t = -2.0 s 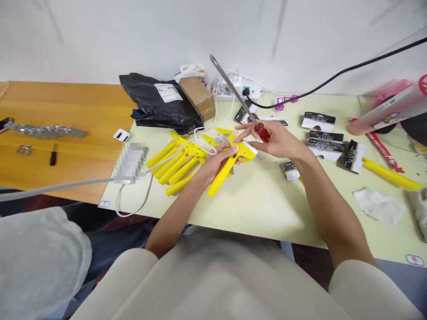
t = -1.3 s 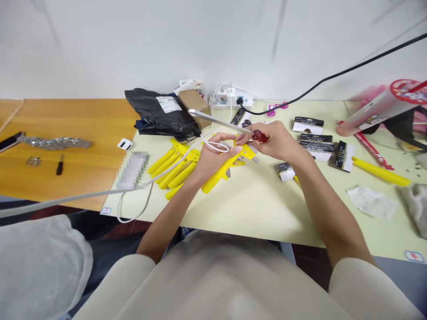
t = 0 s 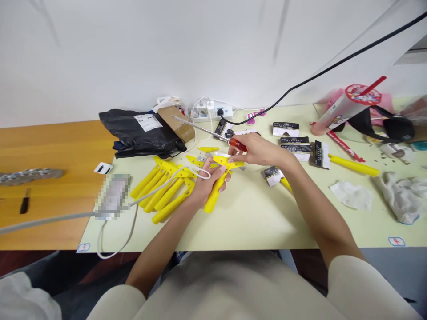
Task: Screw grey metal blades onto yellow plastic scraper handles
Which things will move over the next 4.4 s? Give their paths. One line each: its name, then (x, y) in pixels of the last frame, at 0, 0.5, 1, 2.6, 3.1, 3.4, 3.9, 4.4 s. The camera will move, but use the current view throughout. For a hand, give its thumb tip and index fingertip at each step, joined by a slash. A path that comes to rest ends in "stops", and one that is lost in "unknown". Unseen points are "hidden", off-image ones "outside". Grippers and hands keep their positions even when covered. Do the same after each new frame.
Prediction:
red-handled screwdriver: (220, 137) (220, 132) (221, 137) hidden (234, 133) (234, 134) (250, 124) (243, 127)
yellow scraper with grey blade: (220, 181) (213, 183) (214, 185) (196, 169) (200, 171) (200, 171) (204, 175) (206, 178)
left hand: (229, 167)/(218, 166) (220, 170)/(212, 169) (221, 170)/(219, 170) (196, 156)/(189, 158) (202, 157)/(194, 160) (202, 158)/(195, 160) (207, 160)/(200, 163) (211, 163)/(205, 162)

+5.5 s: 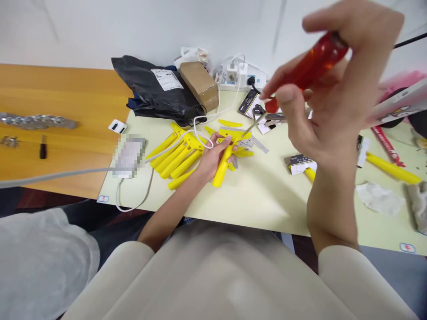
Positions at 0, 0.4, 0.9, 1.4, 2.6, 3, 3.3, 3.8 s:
red-handled screwdriver: (280, 98) (248, 91) (246, 93) (250, 93) (253, 98) (256, 96) stops
yellow scraper with grey blade: (225, 156) (217, 153) stops
left hand: (235, 137)/(223, 139) (222, 134)/(213, 138) (223, 137)/(213, 139) stops
right hand: (269, 110)/(294, 36) (231, 102)/(243, 53) (236, 107)/(243, 49) (246, 107)/(242, 38) (249, 106)/(243, 52) (247, 108)/(249, 66) unknown

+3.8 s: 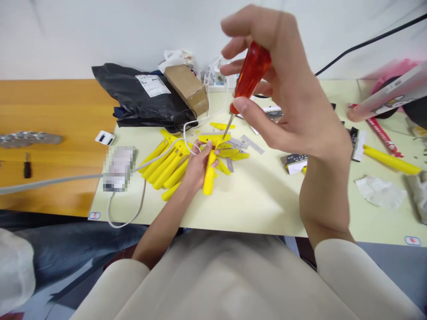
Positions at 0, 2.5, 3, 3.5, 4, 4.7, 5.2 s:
red-handled screwdriver: (239, 98) (267, 102) (253, 109) (260, 102) (282, 93) (259, 105) (258, 110)
yellow scraper with grey blade: (211, 161) (212, 159) (212, 158) (213, 158) (217, 163) stops
left hand: (216, 143)/(205, 145) (215, 142)/(206, 143) (213, 141)/(205, 143) (215, 142)/(206, 142) (222, 144)/(213, 146) (225, 147)/(217, 149) (225, 147)/(217, 147)
right hand: (232, 122)/(218, 36) (260, 112)/(270, 71) (248, 117)/(243, 93) (255, 109)/(253, 79) (288, 96)/outside (255, 103)/(260, 75) (255, 116)/(250, 79)

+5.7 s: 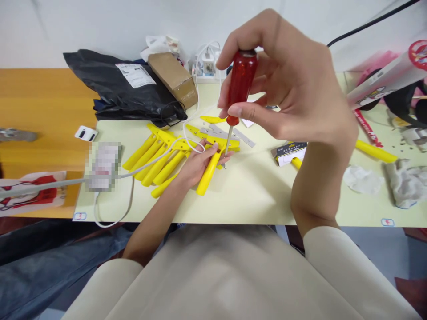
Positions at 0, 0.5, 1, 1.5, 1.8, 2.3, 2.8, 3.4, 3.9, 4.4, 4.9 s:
red-handled screwdriver: (235, 111) (260, 85) (244, 90) (254, 72) (239, 82) (232, 89) (242, 78) (255, 65) (246, 74) (213, 103) (209, 111)
left hand: (220, 146)/(214, 144) (218, 144)/(210, 142) (218, 144)/(209, 143) (219, 145)/(211, 145) (220, 146)/(210, 145) (220, 146)/(210, 144) (219, 145)/(211, 142) (219, 146)/(212, 134) (219, 145)/(211, 141) (219, 144)/(208, 144) (218, 144)/(207, 144)
right hand: (234, 121)/(221, 80) (259, 82)/(259, 46) (244, 92)/(238, 64) (253, 65)/(258, 12) (233, 82)/(241, 38) (230, 90)/(230, 53) (239, 69)/(247, 26) (252, 43)/outside (248, 73)/outside (214, 116)/(155, 51) (210, 118)/(167, 74)

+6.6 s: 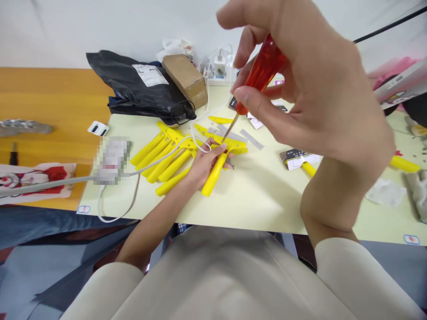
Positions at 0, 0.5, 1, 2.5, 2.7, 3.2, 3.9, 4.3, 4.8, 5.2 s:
red-handled screwdriver: (247, 98) (235, 97) (237, 98) (248, 99) (251, 93) (253, 97) (255, 90) (246, 93) (305, 47) (241, 124)
left hand: (229, 146)/(217, 145) (230, 147)/(218, 146) (231, 146)/(217, 144) (230, 147)/(217, 146) (230, 147)/(217, 145) (231, 148)/(218, 146) (232, 148)/(217, 145) (233, 149)/(219, 146) (228, 147)/(220, 138) (224, 153)/(217, 144)
right hand: (245, 95)/(203, 40) (222, 91)/(221, 37) (224, 97)/(234, 78) (235, 122)/(213, 61) (234, 104)/(233, 58) (241, 118)/(230, 60) (237, 106)/(238, 57) (228, 119)/(228, 46) (236, 85)/(258, 83) (228, 138)/(250, 131)

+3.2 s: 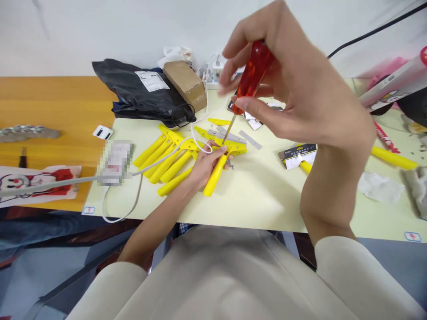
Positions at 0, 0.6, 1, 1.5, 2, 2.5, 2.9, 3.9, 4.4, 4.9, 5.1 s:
red-handled screwdriver: (242, 100) (245, 93) (236, 95) (287, 54) (237, 124) (272, 95) hidden (401, 103) (392, 116) (367, 174) (343, 195)
yellow scraper with grey blade: (220, 165) (220, 166) (220, 168) (216, 165) (214, 166) (224, 144) (278, 67) (368, 143) (383, 156) (369, 148) (369, 148)
left hand: (229, 148)/(216, 146) (229, 148)/(216, 146) (231, 149)/(218, 146) (226, 147)/(219, 139) (222, 152)/(215, 144) (202, 156)/(203, 149) (140, 159)/(129, 151) (139, 158)/(125, 152) (140, 159)/(130, 143) (137, 158)/(129, 152) (140, 156)/(129, 151)
right hand: (233, 118)/(220, 68) (229, 107)/(228, 65) (221, 120)/(218, 56) (228, 89)/(249, 86) (225, 138)/(244, 131) (235, 113)/(276, 111) outside/(337, 41) unknown

